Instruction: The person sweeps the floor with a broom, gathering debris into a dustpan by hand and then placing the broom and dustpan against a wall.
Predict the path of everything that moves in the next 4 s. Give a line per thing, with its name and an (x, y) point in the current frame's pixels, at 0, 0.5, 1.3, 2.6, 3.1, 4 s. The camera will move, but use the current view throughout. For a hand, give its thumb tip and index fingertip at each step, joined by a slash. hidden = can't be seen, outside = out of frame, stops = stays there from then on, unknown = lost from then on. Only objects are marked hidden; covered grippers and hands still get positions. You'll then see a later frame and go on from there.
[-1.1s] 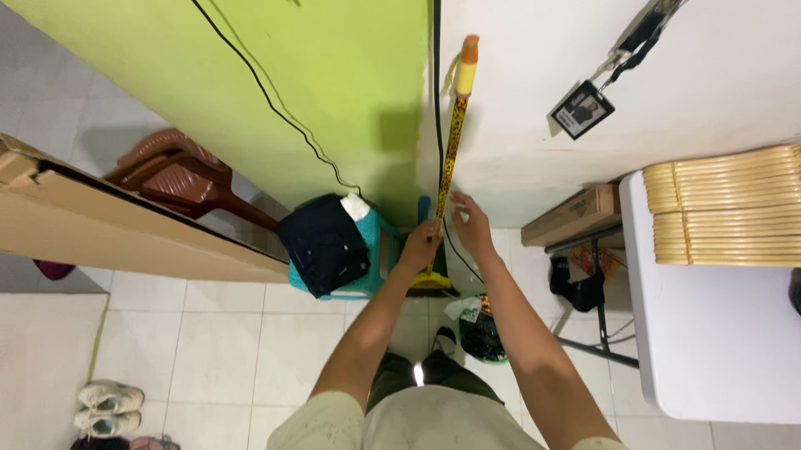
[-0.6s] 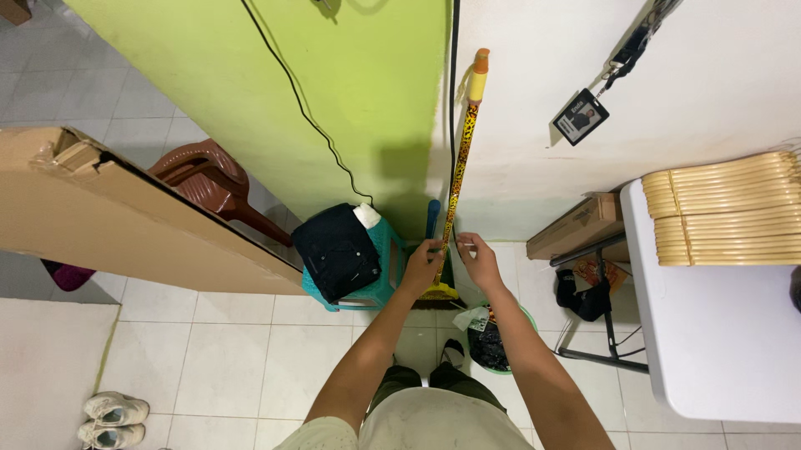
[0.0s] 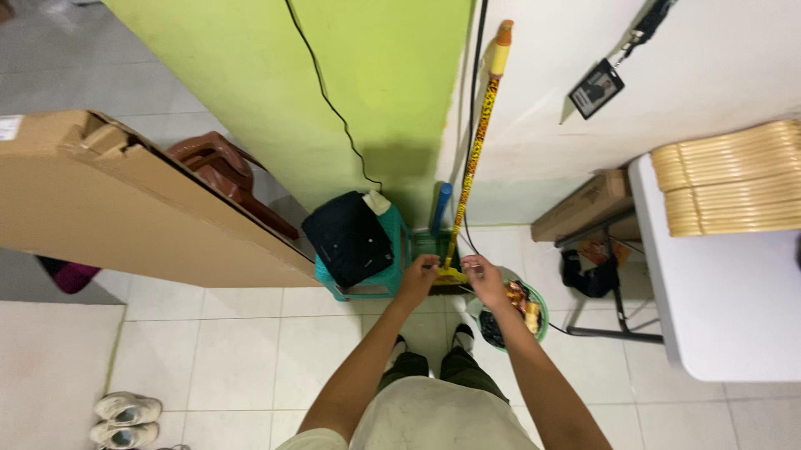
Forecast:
left hand: (439, 267)/(439, 260) (426, 283)/(428, 278) (439, 309)/(442, 307) (324, 431)/(329, 423) outside outside
right hand: (468, 265)/(465, 261) (455, 282)/(452, 281) (463, 299)/(460, 301) (358, 388)/(360, 388) (324, 424)/(326, 424) (323, 419)/(330, 415)

